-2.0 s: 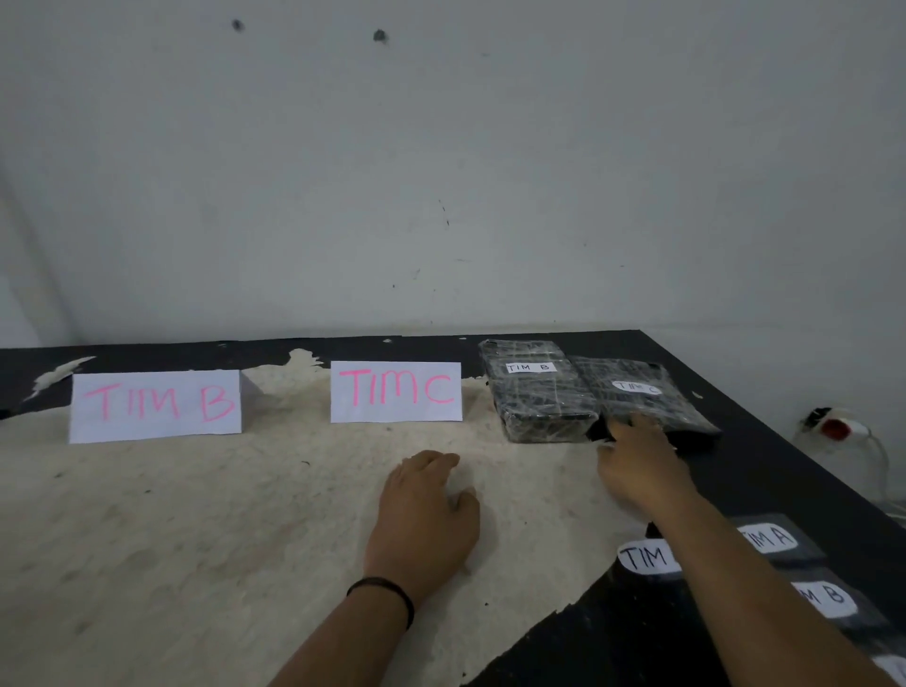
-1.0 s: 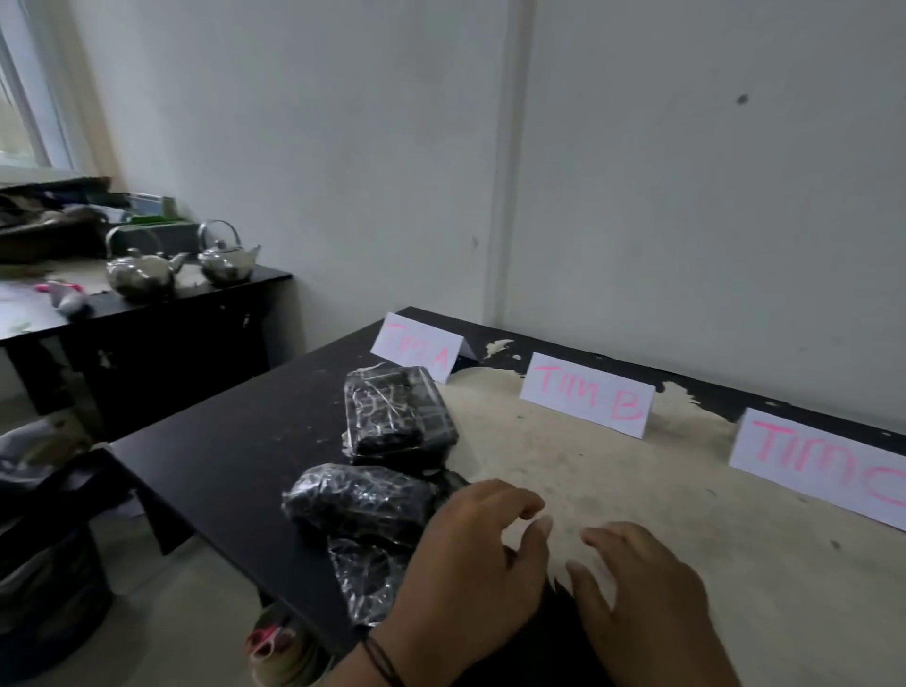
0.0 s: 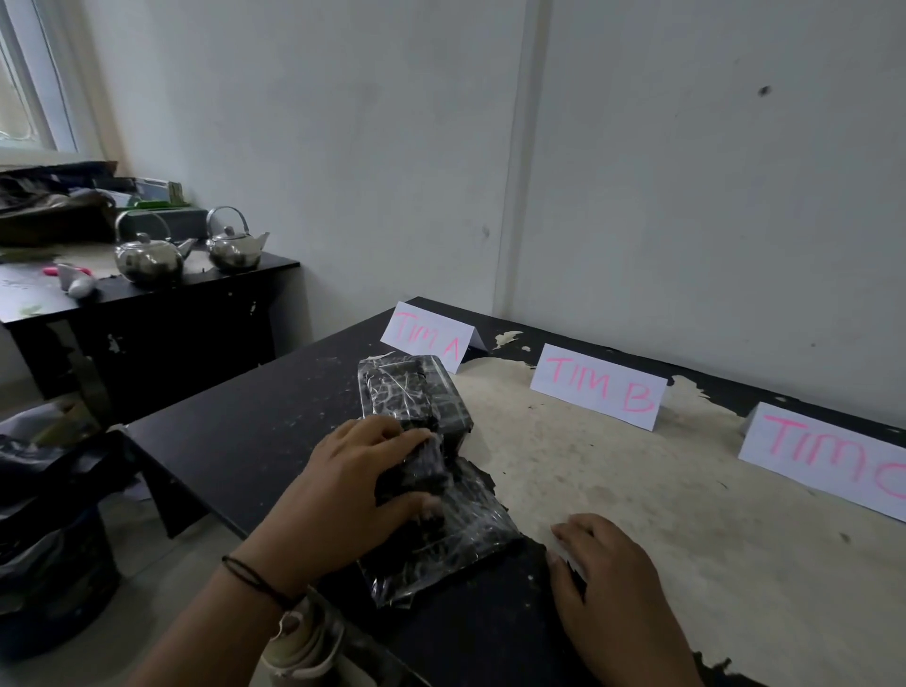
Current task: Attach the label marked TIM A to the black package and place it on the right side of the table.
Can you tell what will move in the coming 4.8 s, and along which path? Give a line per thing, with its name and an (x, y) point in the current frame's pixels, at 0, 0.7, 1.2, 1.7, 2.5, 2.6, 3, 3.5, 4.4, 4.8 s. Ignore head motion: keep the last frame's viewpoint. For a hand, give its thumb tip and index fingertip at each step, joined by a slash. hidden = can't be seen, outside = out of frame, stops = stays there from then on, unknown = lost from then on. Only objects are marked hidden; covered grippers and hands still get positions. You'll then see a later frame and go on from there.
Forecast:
oblong black wrapped package: (411, 479) (647, 563) outside (891, 674) stops
left hand: (444, 502)/(437, 425) (725, 529)/(698, 485) outside outside outside outside outside outside outside outside
right hand: (550, 570)/(550, 547) (777, 622)/(767, 567) outside outside outside outside outside outside outside outside

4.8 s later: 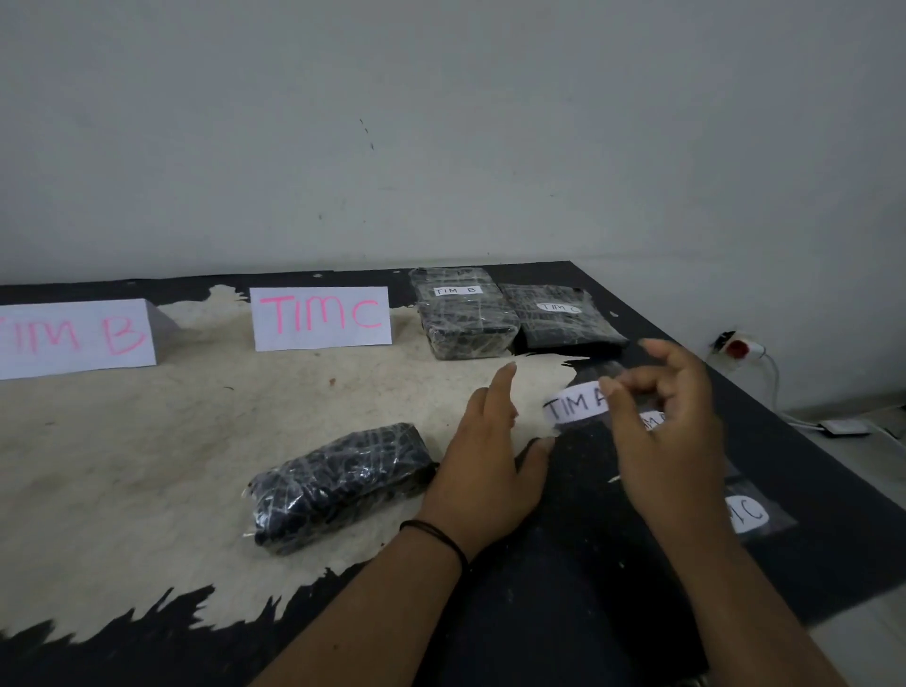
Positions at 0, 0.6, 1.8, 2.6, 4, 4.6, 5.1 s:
oblong black wrapped package: (340, 484) (356, 470) (330, 450) (354, 486) (342, 497) (350, 497) (351, 497)
white TIM A label: (579, 404) (463, 408) (386, 412) (385, 432) (313, 462) (318, 469) (318, 472)
left hand: (555, 431)/(518, 350) (337, 514)/(330, 437) (275, 488)/(268, 438) (300, 534)/(293, 455) (251, 431)/(270, 477) (288, 474)/(316, 451) (295, 480)/(318, 456)
right hand: (607, 379)/(634, 338) (509, 389)/(541, 343) (429, 397)/(466, 346) (428, 415)/(461, 370) (363, 429)/(408, 375) (365, 432)/(416, 374) (370, 444)/(424, 370)

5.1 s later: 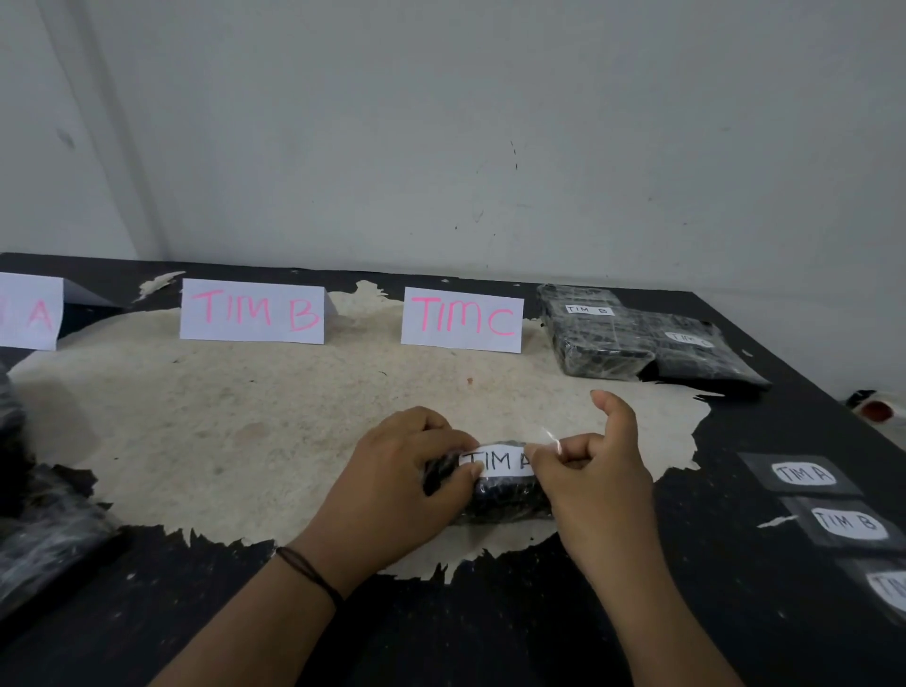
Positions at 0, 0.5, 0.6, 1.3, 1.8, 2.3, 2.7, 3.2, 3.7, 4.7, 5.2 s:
oblong black wrapped package: (498, 490) (506, 484) (507, 485) (509, 481) (502, 476) (493, 459) (492, 454) (499, 440) (623, 405) (600, 313) (592, 303)
white TIM A label: (497, 460) (501, 459) (501, 461) (500, 458) (494, 467) (484, 475) (478, 468) (499, 442) (634, 383) (608, 284) hidden
left hand: (479, 464)/(485, 446) (514, 468)/(510, 431) (515, 468)/(509, 428) (518, 472)/(495, 435) (507, 486)/(484, 438) (494, 503)/(476, 407) (474, 485)/(459, 395) (447, 433)/(444, 388) (475, 413)/(465, 382) (460, 405)/(461, 385) (244, 388)/(247, 352)
right hand: (532, 444)/(585, 383) (551, 436)/(593, 411) (555, 439)/(588, 412) (545, 423)/(568, 418) (543, 446)/(565, 415) (520, 488)/(560, 398) (503, 490)/(555, 399) (536, 468)/(566, 409) (673, 395)/(669, 392) (610, 321)/(606, 299) (368, 391)/(374, 383)

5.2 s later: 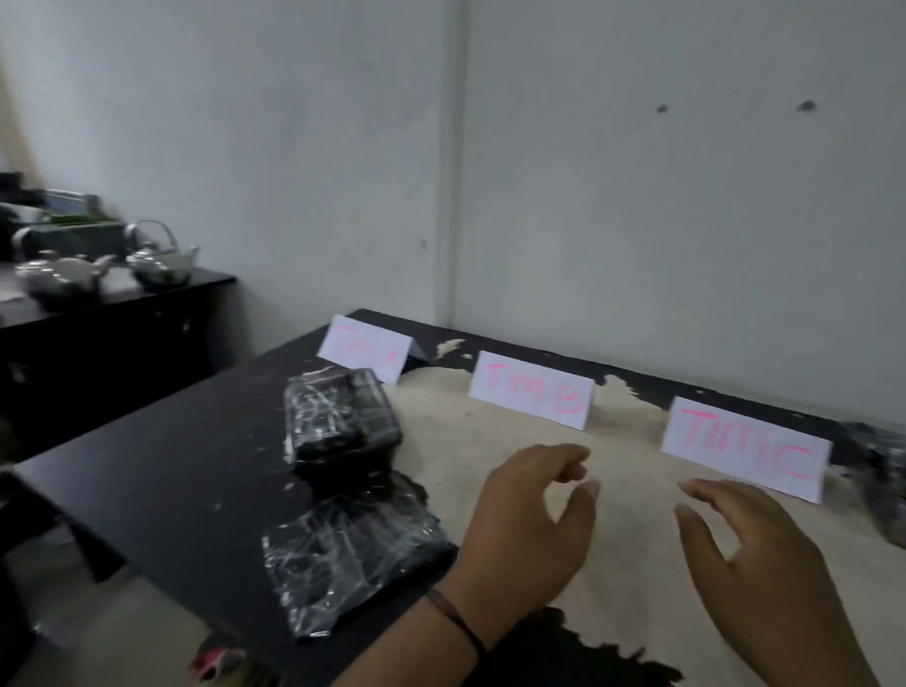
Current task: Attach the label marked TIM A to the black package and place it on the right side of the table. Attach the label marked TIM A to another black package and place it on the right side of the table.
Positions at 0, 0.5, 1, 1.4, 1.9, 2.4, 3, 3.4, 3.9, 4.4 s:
small flat black wrapped package: (323, 412) (323, 412) (325, 402) (310, 377) (342, 397) (646, 535) (816, 679) (813, 681) outside outside
left hand: (602, 474)/(600, 442) (323, 445)/(325, 455) (379, 411)/(322, 399) (300, 385)/(317, 399) (316, 376)/(326, 384) (630, 488)/(625, 509) outside/(769, 581) outside/(765, 574) outside/(783, 578) outside/(798, 564)
right hand: (682, 505)/(679, 496) (472, 536)/(473, 523) (483, 536)/(479, 523) (483, 535)/(479, 525) (502, 517)/(500, 500) (790, 602)/(817, 548) outside outside/(903, 676) outside outside

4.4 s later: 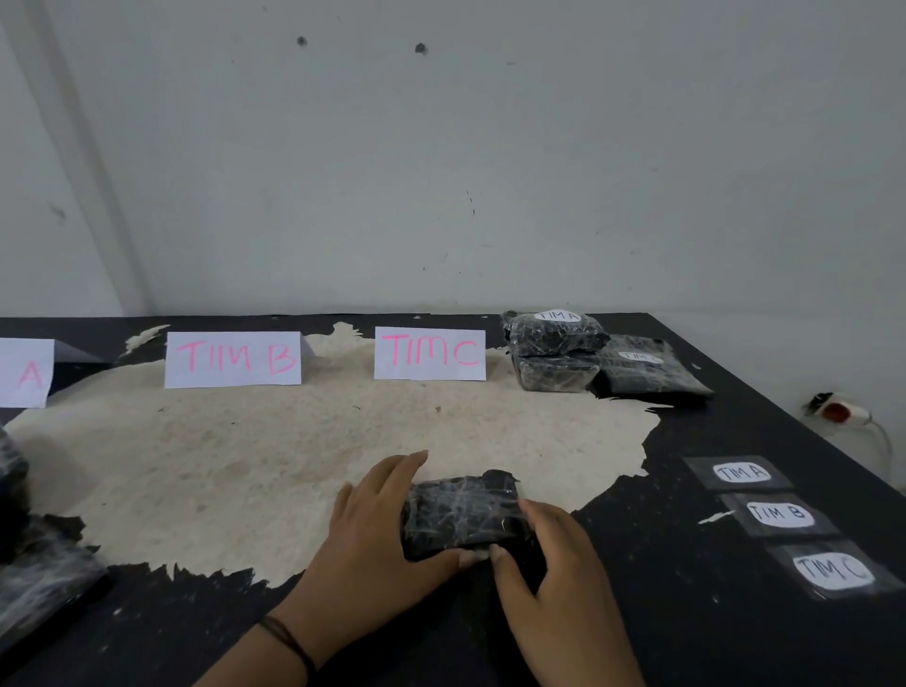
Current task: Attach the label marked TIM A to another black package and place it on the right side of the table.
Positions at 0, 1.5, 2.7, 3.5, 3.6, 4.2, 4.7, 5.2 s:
left hand: (480, 548)/(426, 434) (675, 501)/(664, 466) (674, 501)/(664, 472) (672, 501)/(660, 471) (670, 501)/(660, 471) (684, 477)/(671, 451) (745, 462)/(733, 445) (737, 452)/(737, 449)
right hand: (495, 539)/(512, 480) (774, 461)/(750, 454) (773, 462)/(770, 471) (751, 450)/(739, 458) (750, 448)/(741, 458) (749, 444)/(736, 447) (784, 448)/(748, 435) (811, 456)/(780, 463)

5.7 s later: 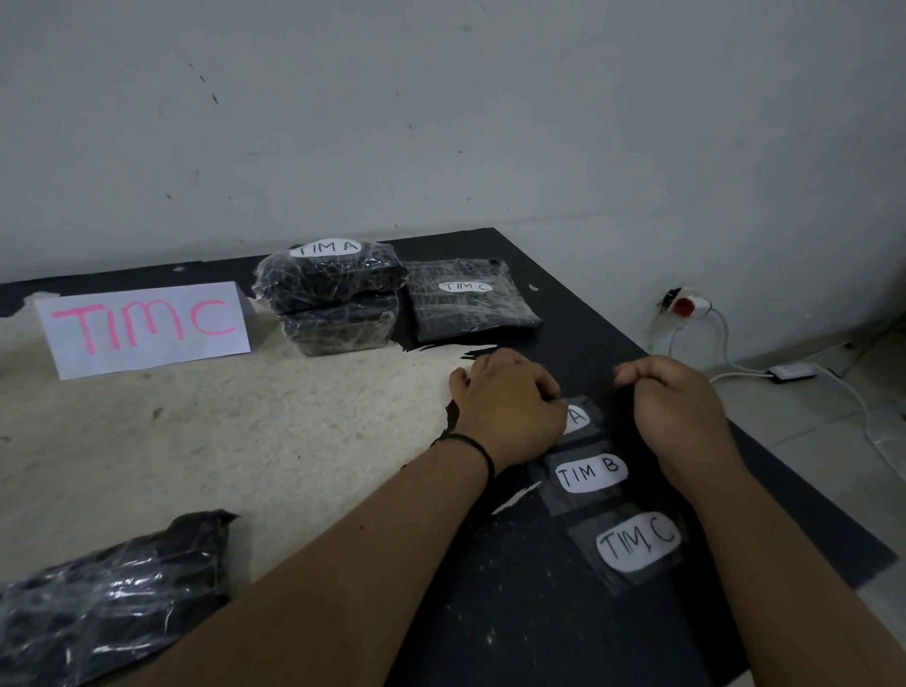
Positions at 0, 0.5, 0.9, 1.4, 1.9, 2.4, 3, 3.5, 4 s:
white TIM A label: (572, 419) (572, 419) (572, 419) (572, 419) (572, 419) (572, 419) (572, 419) (572, 419) (544, 428)
left hand: (564, 391)/(564, 388) (532, 398)/(541, 373) (514, 399)/(532, 387) (544, 420)/(553, 414) (473, 406)/(487, 403) (475, 410)/(490, 405) (497, 412)/(503, 402) (517, 405)/(514, 399) (528, 401)/(530, 396)
right hand: (650, 389)/(612, 381) (661, 406)/(625, 413) (631, 442)/(596, 420) (649, 446)/(613, 419) (600, 413)/(578, 379) (540, 391)/(519, 401) (532, 401)/(528, 412) (515, 399)/(526, 411) (522, 399)/(530, 409)

